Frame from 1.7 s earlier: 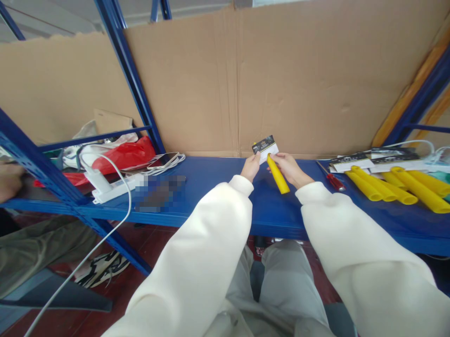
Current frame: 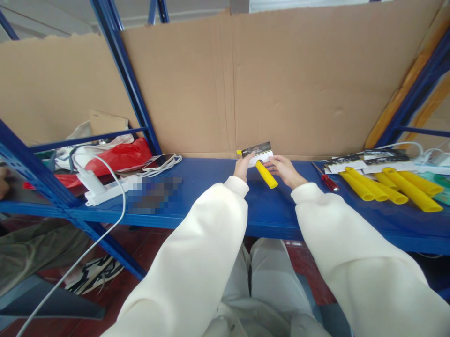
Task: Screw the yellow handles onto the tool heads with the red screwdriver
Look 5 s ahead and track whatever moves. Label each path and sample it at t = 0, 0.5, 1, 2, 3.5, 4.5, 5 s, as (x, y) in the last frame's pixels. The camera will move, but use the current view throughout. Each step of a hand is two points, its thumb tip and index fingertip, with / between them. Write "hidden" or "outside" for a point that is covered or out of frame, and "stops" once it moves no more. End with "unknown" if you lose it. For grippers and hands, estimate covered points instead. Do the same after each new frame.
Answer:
yellow plastic scraper handle: (264, 172) (258, 163) (258, 163) (248, 175) (256, 181) stops
black and white card sleeve: (257, 154) (255, 155) (256, 155) (287, 154) (291, 163) (296, 162) (297, 160)
left hand: (255, 149)/(256, 152) (232, 146)/(242, 149) (230, 149)/(238, 150) (251, 165)/(250, 161) (263, 170)/(262, 166) (262, 173)/(260, 166) (262, 173)/(255, 164)
right hand: (267, 157)/(267, 160) (268, 156)/(268, 160) (267, 155)/(269, 162) (295, 150)/(299, 155) (284, 166)/(283, 165) (290, 165)/(290, 166) (298, 163)/(299, 160)

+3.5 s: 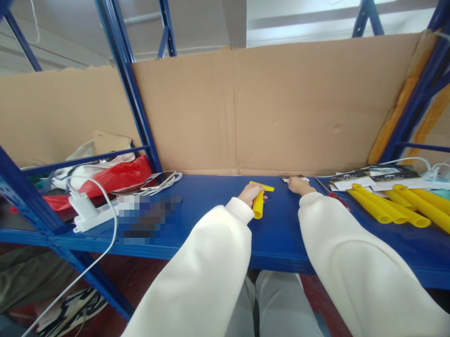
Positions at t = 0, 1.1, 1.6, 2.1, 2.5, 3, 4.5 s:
yellow plastic scraper handle: (259, 199) (258, 200) (257, 199) (254, 194) (253, 194) (244, 197) (242, 200)
red screwdriver: (333, 196) (333, 196) (333, 196) (333, 196) (338, 191) (307, 178) (291, 190)
left hand: (266, 187)/(265, 182) (265, 190)/(263, 183) (265, 191)/(257, 181) (257, 183)/(260, 181) (255, 182)/(258, 182) (248, 184)/(252, 184) (250, 192)/(253, 193)
right hand: (288, 182)/(286, 181) (293, 181)/(293, 181) (302, 179)/(302, 175) (325, 195)/(325, 192) (328, 191)/(327, 188) (305, 181)/(306, 180) (293, 192)/(292, 192)

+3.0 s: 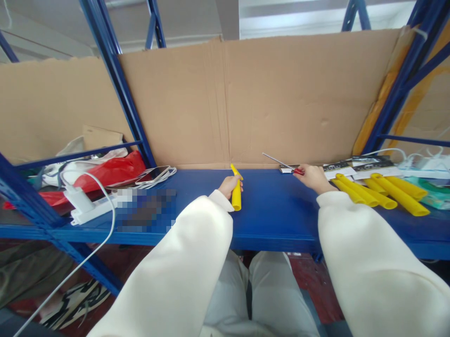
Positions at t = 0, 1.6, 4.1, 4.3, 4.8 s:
red screwdriver: (290, 168) (278, 180) (276, 174) (276, 174) (277, 179)
right hand: (294, 173)/(295, 172) (283, 184)/(283, 184) unknown

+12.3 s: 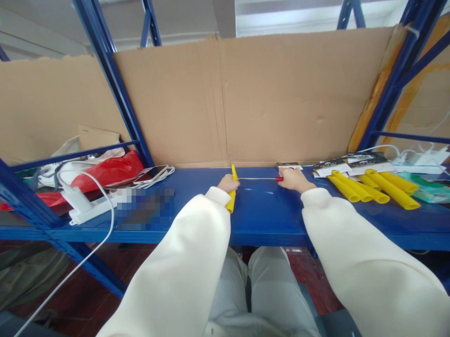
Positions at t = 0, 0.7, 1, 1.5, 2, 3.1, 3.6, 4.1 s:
yellow plastic scraper handle: (233, 190) (233, 190) (233, 190) (233, 190) (233, 190) (251, 190) (257, 191) (257, 193)
left hand: (236, 185)/(239, 186) (236, 185)/(239, 186) (236, 185)/(239, 186) (236, 185)/(240, 186) (237, 185)/(240, 186) (258, 184)/(261, 181) (264, 185)/(267, 184) (263, 188)/(266, 187)
right hand: (280, 180)/(279, 178) (280, 179)/(278, 178) (281, 179)/(278, 177) (281, 179)/(278, 177) (280, 181)/(277, 178) (261, 179)/(259, 178) (267, 177)/(264, 180) (268, 181)/(265, 182)

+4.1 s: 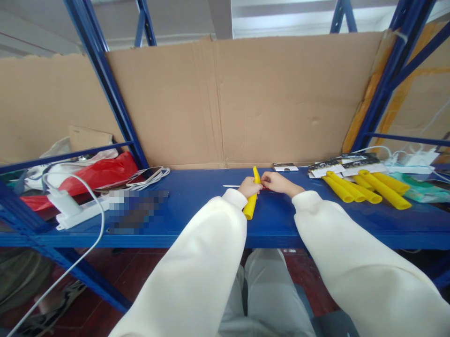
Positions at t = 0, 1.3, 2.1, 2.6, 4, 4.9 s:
right hand: (264, 182)/(262, 183) (294, 176)/(291, 173) (285, 173)/(280, 169) (281, 174)/(277, 173) (288, 165)/(282, 161) (285, 169)/(279, 166)

